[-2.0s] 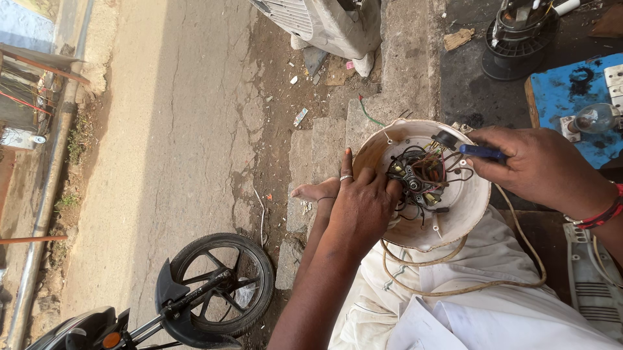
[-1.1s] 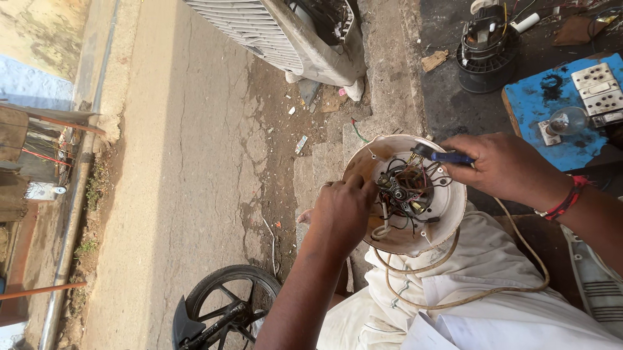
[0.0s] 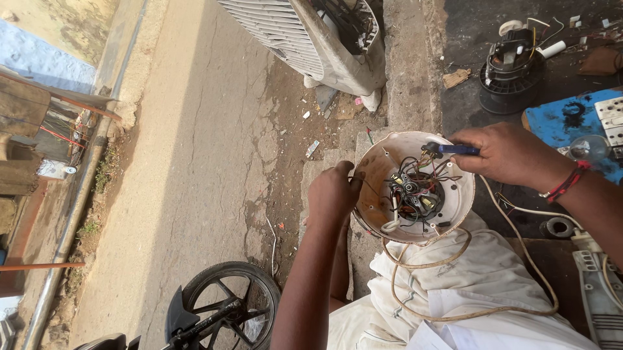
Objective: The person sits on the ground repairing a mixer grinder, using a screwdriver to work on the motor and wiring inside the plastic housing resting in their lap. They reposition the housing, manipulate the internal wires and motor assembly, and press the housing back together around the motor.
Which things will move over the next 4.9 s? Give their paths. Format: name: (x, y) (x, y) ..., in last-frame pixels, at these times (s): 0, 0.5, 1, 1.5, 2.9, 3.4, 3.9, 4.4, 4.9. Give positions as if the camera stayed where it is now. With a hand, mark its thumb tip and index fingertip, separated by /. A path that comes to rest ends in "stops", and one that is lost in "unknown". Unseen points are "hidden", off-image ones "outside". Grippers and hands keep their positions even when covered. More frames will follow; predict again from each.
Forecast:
white mixer grinder housing with motor and wiring: (413, 187) (428, 184) (426, 202) (409, 220) (415, 223) (397, 235) (395, 229) (438, 226) (445, 225)
blue-handled screwdriver: (456, 150) (490, 175) (465, 155) (420, 166) (527, 142) outside hidden hidden hidden
left hand: (361, 176)/(349, 172) (370, 174)/(362, 183) (366, 217)/(362, 231) (376, 259)/(366, 281) (428, 284)/(420, 267) (400, 299)/(400, 288) (399, 290)/(397, 278) (465, 301)/(454, 281) (480, 298)/(467, 279)
right hand: (452, 163)/(448, 142) (473, 185)/(488, 152) (464, 168)/(456, 143) (429, 174)/(401, 156) (519, 159)/(511, 152) outside outside outside (514, 244)/(522, 233)

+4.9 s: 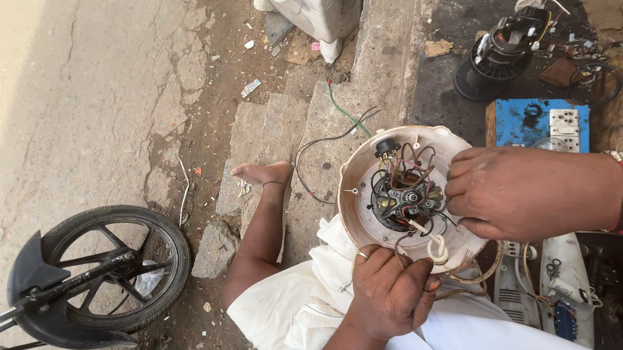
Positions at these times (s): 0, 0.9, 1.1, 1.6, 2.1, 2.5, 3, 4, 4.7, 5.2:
white mixer grinder housing with motor and wiring: (411, 199) (435, 199) (443, 200) (445, 204) (443, 212) stops
left hand: (435, 279)/(428, 259) (467, 290)/(458, 272) (477, 291)/(465, 280) (473, 297)/(463, 282) (466, 306)/(459, 290) (469, 304)/(462, 288) (473, 301)/(463, 289) (466, 304)/(460, 291) stops
right hand: (471, 228)/(479, 218) (488, 243)/(488, 227) (491, 245)/(500, 230) (491, 253)/(508, 241) (494, 262)/(509, 253) (499, 264)/(506, 253) (494, 253)/(497, 233) (505, 251)/(506, 241) (494, 257)/(497, 248) (492, 262)/(496, 253)

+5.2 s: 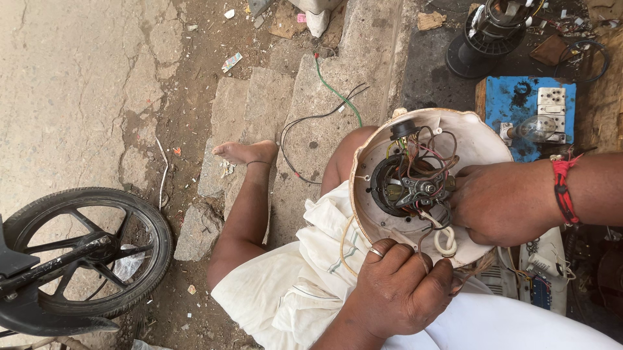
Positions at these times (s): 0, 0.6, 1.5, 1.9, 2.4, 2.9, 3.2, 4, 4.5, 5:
white mixer grinder housing with motor and wiring: (430, 188) (422, 183) (407, 167) (406, 167) (407, 168) (402, 171) (392, 175) (376, 171) (375, 172) (388, 167)
left hand: (454, 282)/(446, 268) (446, 277)/(439, 260) (425, 229)/(421, 205) (419, 224)/(415, 209) (417, 220)/(413, 207) (412, 238)/(409, 221) (396, 242)/(395, 229) (372, 233)/(374, 224) (371, 234)/(373, 224) (393, 231)/(392, 221)
right hand: (477, 238)/(480, 230) (492, 243)/(493, 232) (450, 219)/(423, 207) (425, 227)/(409, 204) (419, 219)/(415, 202) (440, 164)/(426, 153) (436, 169)/(414, 152) (415, 164)/(418, 162) (424, 162)/(427, 163) (436, 154)/(423, 155)

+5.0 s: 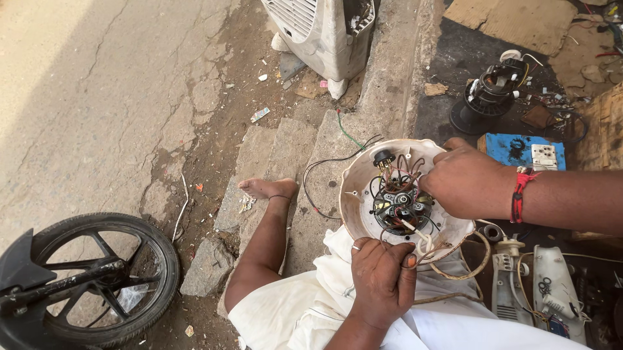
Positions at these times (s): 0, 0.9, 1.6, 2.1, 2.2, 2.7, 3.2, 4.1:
white mixer grinder housing with motor and wiring: (406, 201) (414, 199) (422, 199) stops
left hand: (412, 256)/(412, 247) (428, 254)/(424, 244) (441, 260)/(436, 246) stops
right hand: (448, 193)/(436, 195) (454, 191)/(433, 183) (468, 191)/(465, 191) (456, 199)/(465, 193) (456, 198)/(464, 194) (468, 193)/(463, 195) (459, 199)/(456, 195) (459, 200)/(445, 190)

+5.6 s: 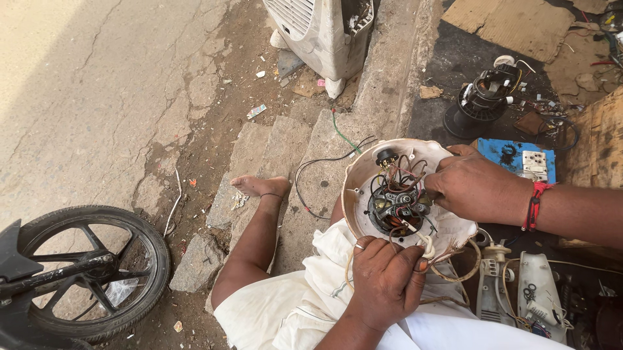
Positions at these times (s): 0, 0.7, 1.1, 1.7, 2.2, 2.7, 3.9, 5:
white mixer grinder housing with motor and wiring: (409, 201) (406, 203) (404, 203) (397, 204) (387, 204) (375, 206) (396, 204) (392, 200)
left hand: (426, 263)/(421, 248) (422, 262)/(418, 249) (418, 262)/(414, 248) (406, 262)/(405, 250) (389, 262)/(390, 250) (377, 265)/(378, 251) (414, 266)/(419, 240) (399, 249)/(399, 234)
right hand: (437, 202)/(432, 195) (440, 202)/(426, 195) (442, 196)/(422, 192) (431, 196)/(418, 193) (416, 197)/(403, 196) (410, 201)/(400, 201) (420, 251)/(413, 243) (415, 257)/(413, 237)

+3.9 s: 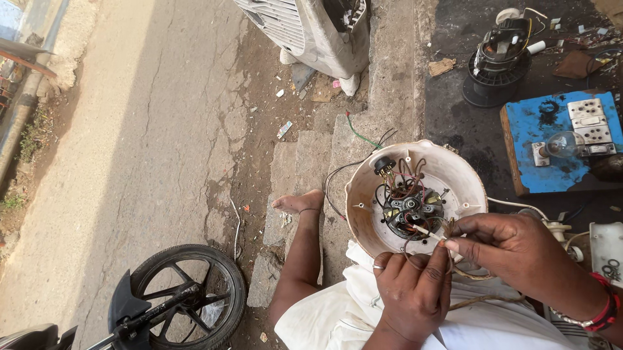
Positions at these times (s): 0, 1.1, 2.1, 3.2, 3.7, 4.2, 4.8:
white mixer grinder housing with motor and wiring: (416, 204) (407, 203) (392, 208) (389, 194) (407, 204) (401, 244) (396, 249)
left hand: (446, 267)/(443, 240) (423, 253)/(418, 238) (399, 264)/(397, 252) (336, 210)/(336, 191) (371, 243)/(351, 229) (392, 218)/(385, 197) (401, 219)/(399, 216)
right hand: (454, 247)/(447, 238) (448, 255)/(438, 236) (423, 274)/(419, 258) (431, 231)/(430, 220) (461, 206)/(455, 196) (449, 288)/(432, 275) (451, 301)/(429, 286)

